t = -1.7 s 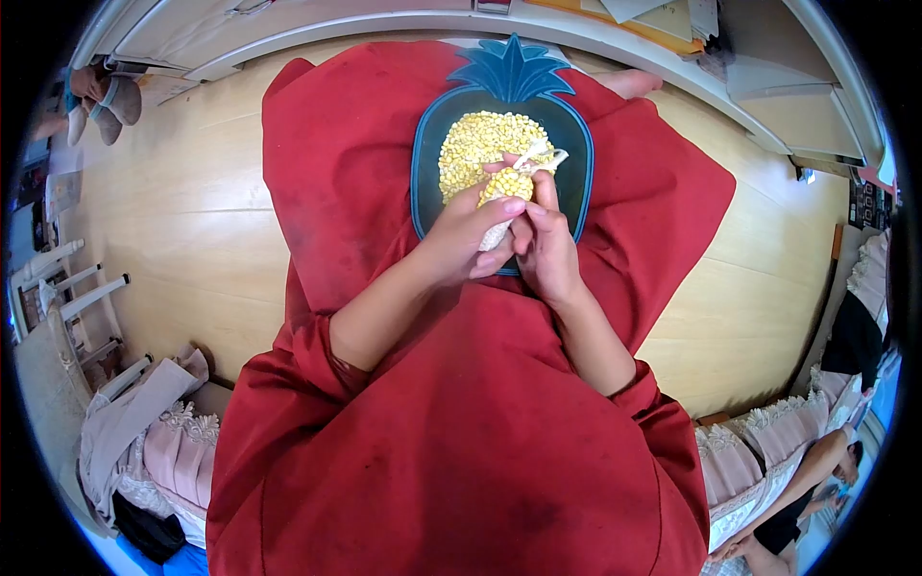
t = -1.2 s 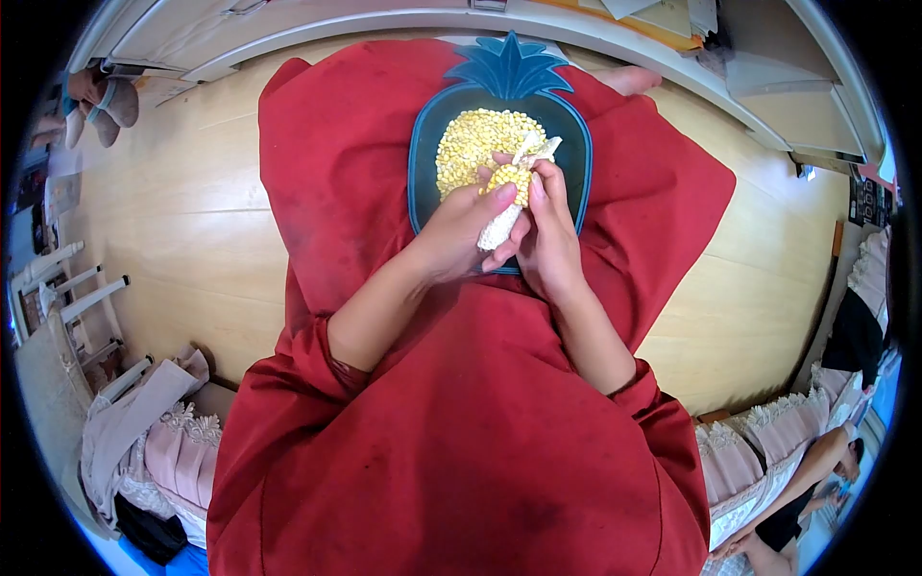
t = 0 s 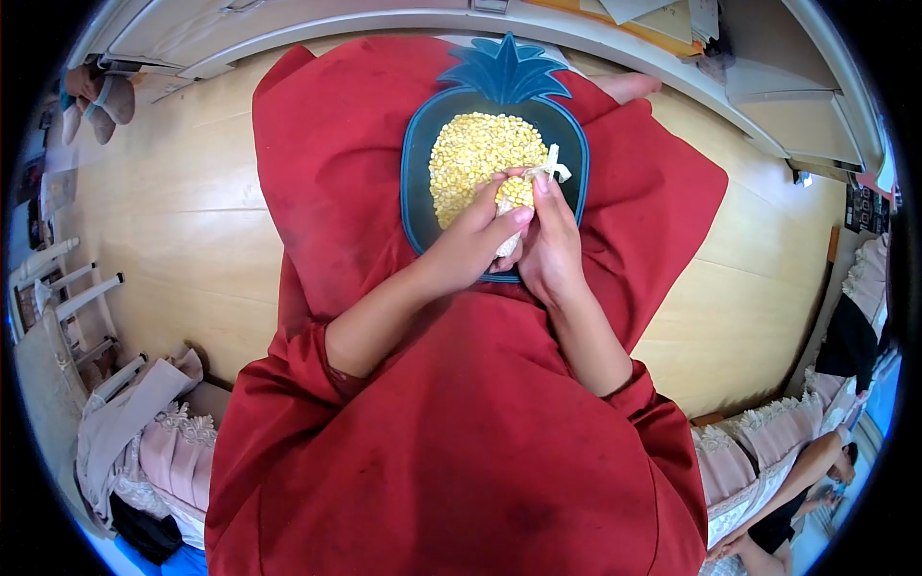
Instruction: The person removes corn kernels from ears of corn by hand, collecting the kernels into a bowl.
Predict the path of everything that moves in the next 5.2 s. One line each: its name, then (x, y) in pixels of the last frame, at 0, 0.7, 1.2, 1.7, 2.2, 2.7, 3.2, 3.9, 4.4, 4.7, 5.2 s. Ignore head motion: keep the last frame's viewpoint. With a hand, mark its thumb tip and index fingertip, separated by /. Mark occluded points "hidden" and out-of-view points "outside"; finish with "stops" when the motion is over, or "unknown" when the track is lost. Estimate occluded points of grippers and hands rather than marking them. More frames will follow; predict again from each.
partly shelled ear of corn: (513, 203) (513, 204) (512, 210) (546, 263) (593, 268) (595, 256) (586, 240) (594, 245) stops
left hand: (522, 210)/(525, 176) (517, 205)/(523, 174) (525, 220)/(525, 180) (562, 280)/(560, 235) (596, 280)/(594, 254) (599, 276)/(603, 244) (583, 255)/(585, 231) (605, 260)/(601, 232) (596, 260)/(603, 230) (591, 260)/(602, 231) (608, 263)/(610, 237)
right hand: (548, 175)/(515, 172) (549, 179)/(513, 175) (545, 191)/(515, 186) (586, 254)/(551, 237) (637, 268)/(620, 255) (623, 253)/(604, 232) (621, 242)/(602, 227) (621, 238)/(599, 223) stops

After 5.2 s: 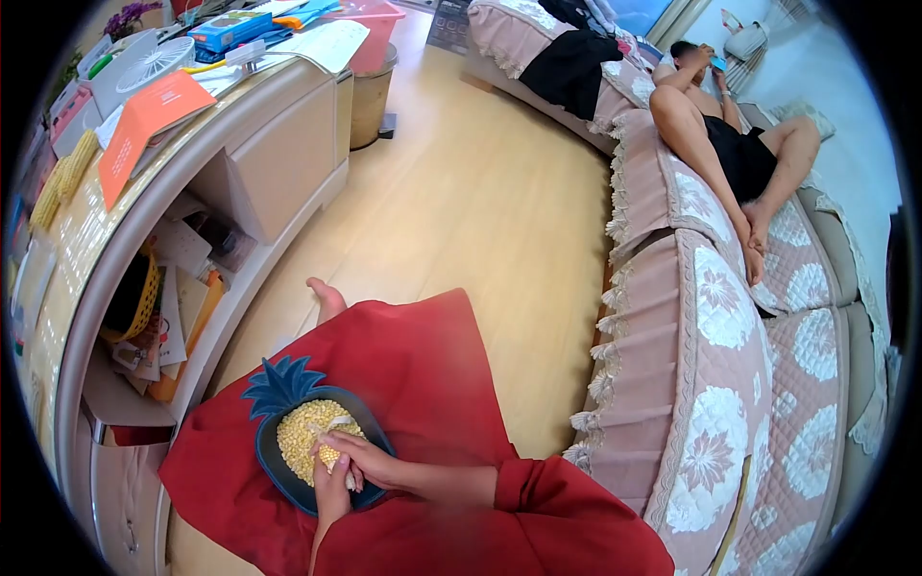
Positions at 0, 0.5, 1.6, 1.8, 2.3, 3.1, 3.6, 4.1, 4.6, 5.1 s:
left hand: (343, 456)/(333, 437) (339, 462)/(327, 437) (329, 461)/(321, 431) (332, 457)/(322, 432) (328, 456)/(322, 433) (330, 458)/(316, 436) (320, 452)/(316, 433) (333, 458)/(319, 436) (341, 457)/(319, 436) (321, 456)/(309, 436)
right hand: (330, 436)/(315, 441) (330, 437)/(316, 443) (333, 436)/(316, 430) (335, 440)/(317, 432) (333, 442)/(318, 434) (335, 440)/(326, 430) (335, 439)/(323, 430) (341, 426)/(324, 439) (335, 423)/(315, 422) (332, 433)/(313, 434)

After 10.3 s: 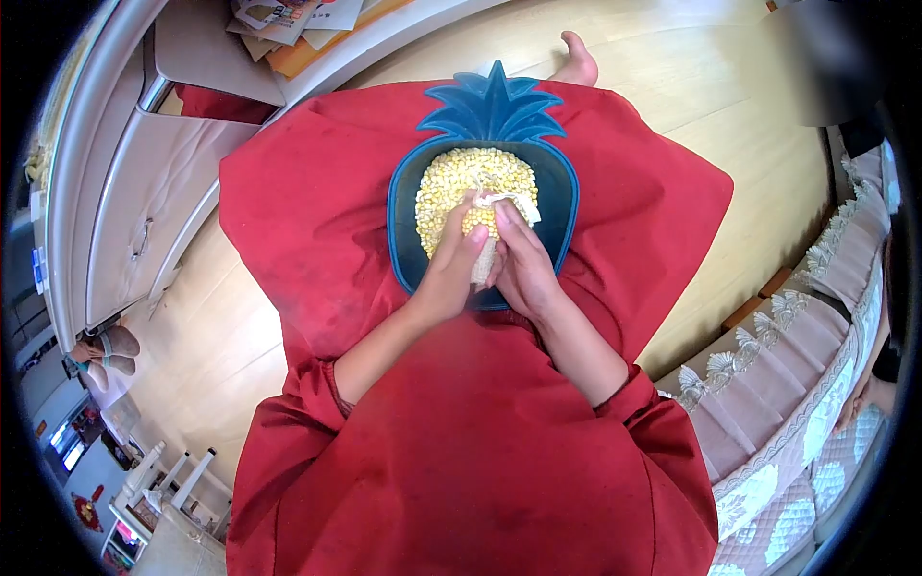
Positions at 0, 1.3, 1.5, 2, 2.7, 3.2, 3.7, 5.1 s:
left hand: (480, 228)/(483, 197) (485, 227)/(488, 202) (475, 219)/(481, 194) (478, 226)/(479, 199) (475, 222)/(484, 204) (485, 226)/(481, 202) (461, 217)/(482, 204) (495, 233)/(487, 208)

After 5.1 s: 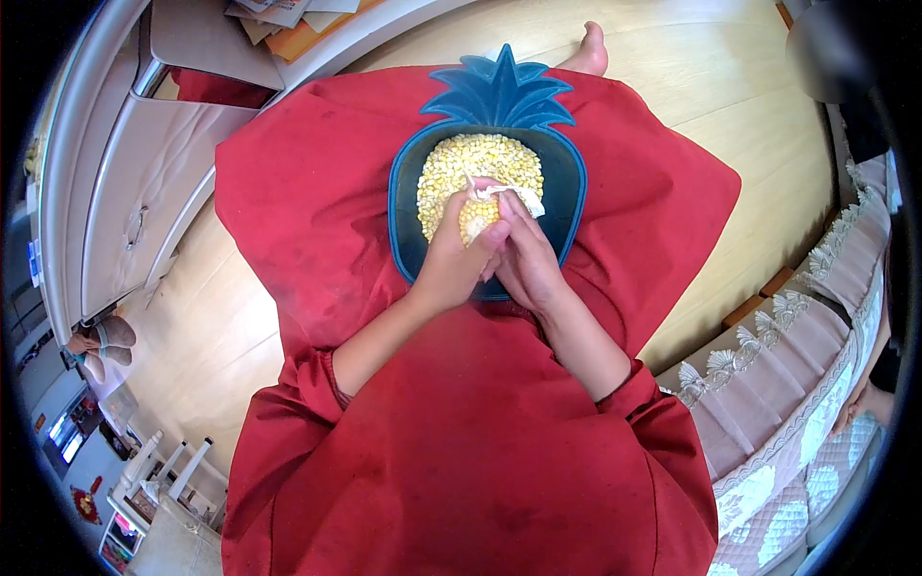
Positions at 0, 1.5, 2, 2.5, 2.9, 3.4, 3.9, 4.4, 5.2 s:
left hand: (500, 222)/(491, 197) (487, 213)/(498, 197) (486, 208)/(490, 185) (502, 226)/(498, 195) (508, 226)/(502, 199) (462, 201)/(498, 188) (495, 213)/(498, 192) (490, 221)/(498, 195) (478, 210)/(499, 194)
right hand: (507, 198)/(473, 184) (509, 198)/(480, 188) (510, 201)/(475, 191) (515, 191)/(478, 180) (522, 193)/(492, 178) (516, 199)/(484, 178) (514, 201)/(479, 185) stops

